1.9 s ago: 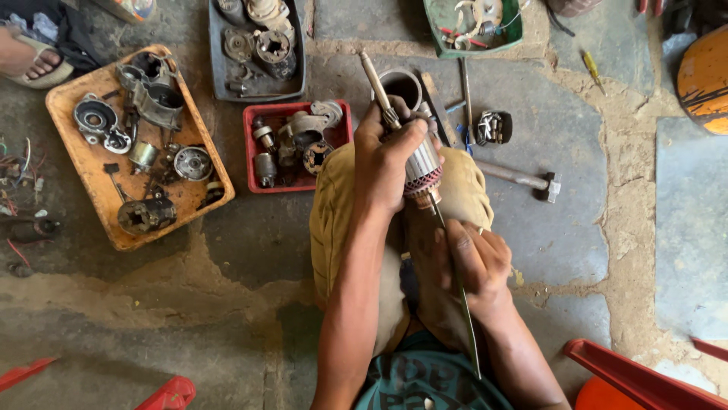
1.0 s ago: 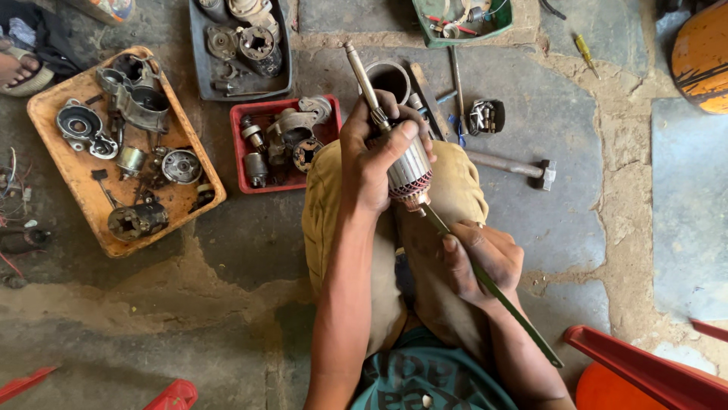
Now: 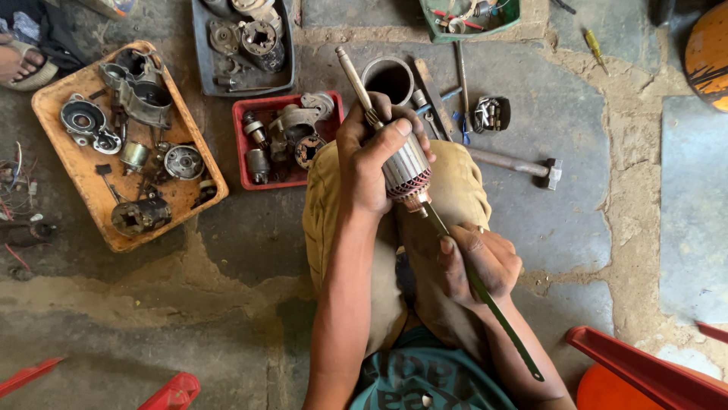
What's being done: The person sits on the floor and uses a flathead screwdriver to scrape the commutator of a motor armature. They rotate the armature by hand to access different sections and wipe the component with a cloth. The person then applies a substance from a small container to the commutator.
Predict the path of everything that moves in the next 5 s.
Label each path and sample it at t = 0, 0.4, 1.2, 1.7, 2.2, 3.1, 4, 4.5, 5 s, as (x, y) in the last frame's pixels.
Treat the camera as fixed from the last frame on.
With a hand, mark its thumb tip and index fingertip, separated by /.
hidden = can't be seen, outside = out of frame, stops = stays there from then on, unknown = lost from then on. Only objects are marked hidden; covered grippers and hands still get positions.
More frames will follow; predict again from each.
motor armature with copper commutator: (400, 159) (401, 161) (400, 160) (398, 162) (394, 162) (397, 164) (396, 154) (392, 143) (402, 147)
green hacksaw blade: (482, 292) (470, 302) (469, 296) (497, 290) (470, 300) (468, 292) (473, 284) (465, 267) (486, 276)
left hand: (401, 124)/(387, 118) (403, 125)/(389, 116) (402, 125)/(389, 115) (399, 130)/(385, 118) (394, 131)/(382, 120) (415, 130)/(396, 114) (404, 121)/(387, 113) (395, 110)/(381, 103) (408, 114)/(395, 105)
right hand: (449, 236)/(451, 233) (444, 241)/(447, 237) (446, 242)/(448, 235) (457, 238)/(456, 239) (437, 235)/(439, 234) (443, 230)/(446, 230) (441, 226)/(443, 227) (434, 218)/(435, 215) (449, 224)/(450, 223)

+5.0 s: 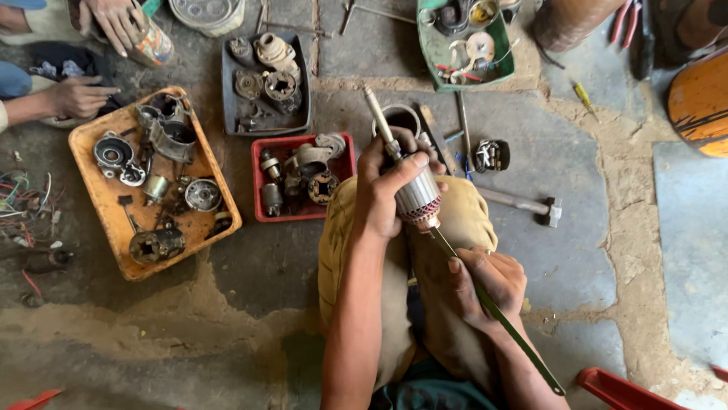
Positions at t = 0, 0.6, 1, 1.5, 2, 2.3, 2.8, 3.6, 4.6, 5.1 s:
green hacksaw blade: (494, 310) (484, 322) (471, 316) (479, 323) (498, 316) (487, 322) (478, 316) (477, 321) (494, 313) (477, 320)
left hand: (419, 158)/(407, 150) (422, 163)/(402, 158) (424, 157)/(405, 153) (417, 161)/(401, 158) (415, 164)/(398, 162) (414, 166)/(398, 163) (409, 163)/(399, 162) (405, 165)/(396, 162) (406, 169)/(391, 155) (414, 167)/(396, 156)

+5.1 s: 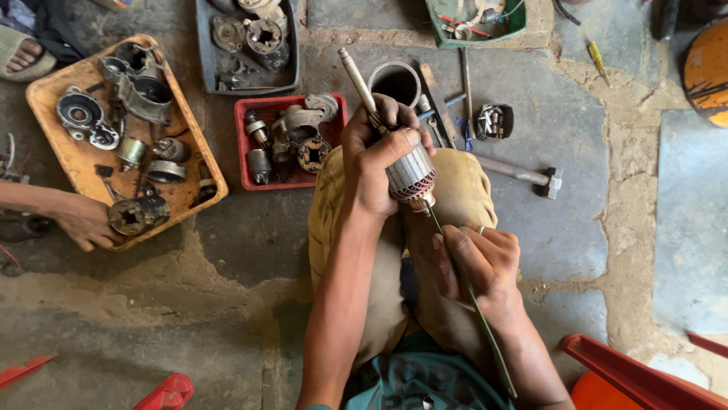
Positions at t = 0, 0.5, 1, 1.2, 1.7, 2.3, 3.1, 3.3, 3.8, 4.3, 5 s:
green hacksaw blade: (473, 300) (480, 298) (502, 295) (498, 291) (482, 290) (484, 296) (509, 290) (500, 295) (484, 285) (510, 298) (488, 291)
left hand: (413, 134)/(393, 122) (407, 134)/(395, 121) (423, 124)/(406, 116) (421, 125)/(403, 115) (412, 124)/(401, 115) (406, 122)/(399, 113) (398, 127)/(396, 121) (402, 126)/(399, 118) (413, 119)/(410, 111) (415, 117)/(408, 115) (407, 123)/(400, 116)
right hand: (441, 237)/(445, 233) (448, 238)/(452, 236) (460, 237)/(462, 238) (455, 236)/(459, 237) (446, 232)/(449, 233) (452, 236)/(455, 235) (463, 235)/(466, 235) (461, 235)/(465, 234) (454, 227)/(458, 223) (464, 239)/(467, 240) (454, 233)/(455, 236)

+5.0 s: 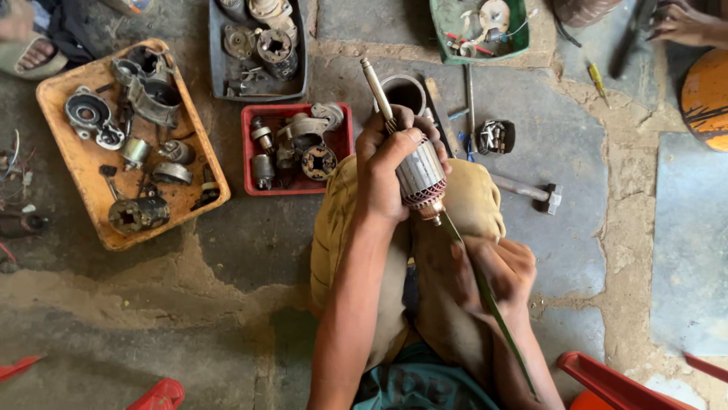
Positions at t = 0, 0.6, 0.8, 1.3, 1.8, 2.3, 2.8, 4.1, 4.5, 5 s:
motor armature with copper commutator: (415, 167) (415, 166) (413, 167) (410, 167) (411, 166) (413, 166) (414, 166) (416, 155) (416, 150) (412, 151)
green hacksaw blade: (490, 303) (496, 304) (519, 308) (535, 330) (566, 290) (531, 304) (551, 283) (496, 290) (478, 277) (474, 279)
left hand: (415, 133)/(408, 127) (406, 132)/(406, 130) (406, 133)/(407, 120) (405, 125)/(406, 121) (402, 123)/(407, 118) (403, 122)/(409, 119) (402, 118)/(410, 119) (423, 120)/(413, 122) (423, 117)/(417, 108) (415, 111)/(412, 103)
right hand: (458, 244)/(459, 247) (463, 248)/(464, 247) (488, 253)/(483, 242) (526, 287)/(537, 251) (519, 253)/(510, 226) (490, 245)/(498, 230) (507, 257)/(498, 229) (468, 233)/(466, 217) (460, 225)/(458, 207) (454, 235)/(455, 212)

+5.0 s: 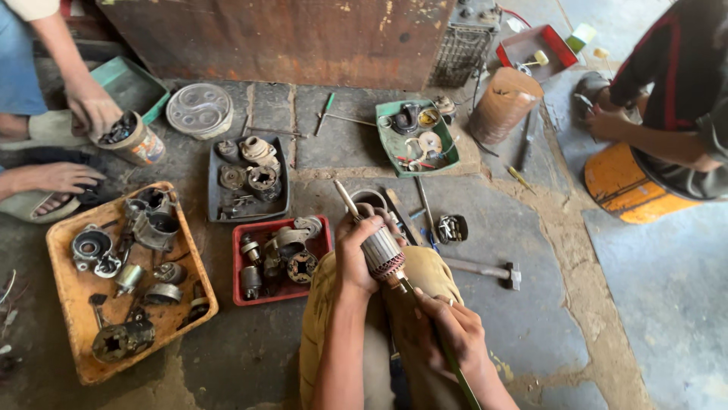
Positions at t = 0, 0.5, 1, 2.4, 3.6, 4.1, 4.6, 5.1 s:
green hacksaw blade: (447, 351) (455, 363) (470, 363) (490, 368) (467, 377) (440, 376) (450, 375) (462, 375)
left hand: (375, 217)/(372, 212) (389, 229)/(376, 221) (391, 228)/(375, 222) (390, 237)/(372, 228) (392, 234)/(376, 227) (392, 228)/(378, 224) stops
right hand: (424, 313)/(419, 292) (425, 314)/(422, 299) (433, 313)/(433, 301) (447, 317)/(445, 304) (431, 322)/(426, 314) (421, 316)/(416, 304) (428, 321)/(422, 311) (436, 321)/(432, 312)

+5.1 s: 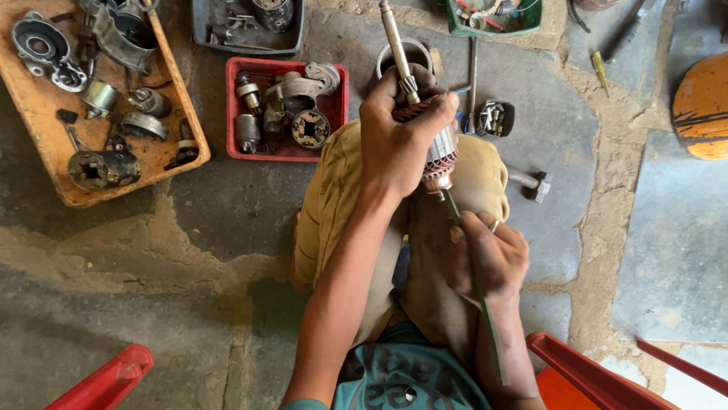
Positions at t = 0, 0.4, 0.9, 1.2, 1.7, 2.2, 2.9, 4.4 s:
green hacksaw blade: (480, 287) (481, 290) (476, 289) (476, 286) (461, 280) (466, 284) (477, 283) (490, 273)
left hand: (451, 97)/(433, 87) (451, 98)/(433, 90) (451, 96)/(434, 88) (451, 95)/(435, 88) (448, 93)/(432, 88) (442, 96)/(424, 85) (436, 96)/(423, 81) (430, 99)/(427, 83)
right hand: (466, 225)/(466, 215) (465, 225)/(466, 215) (463, 219)/(462, 211) (463, 219)/(462, 211) (454, 217)/(453, 207) (450, 219)/(452, 211) (451, 223)/(451, 217) (464, 223)/(463, 219)

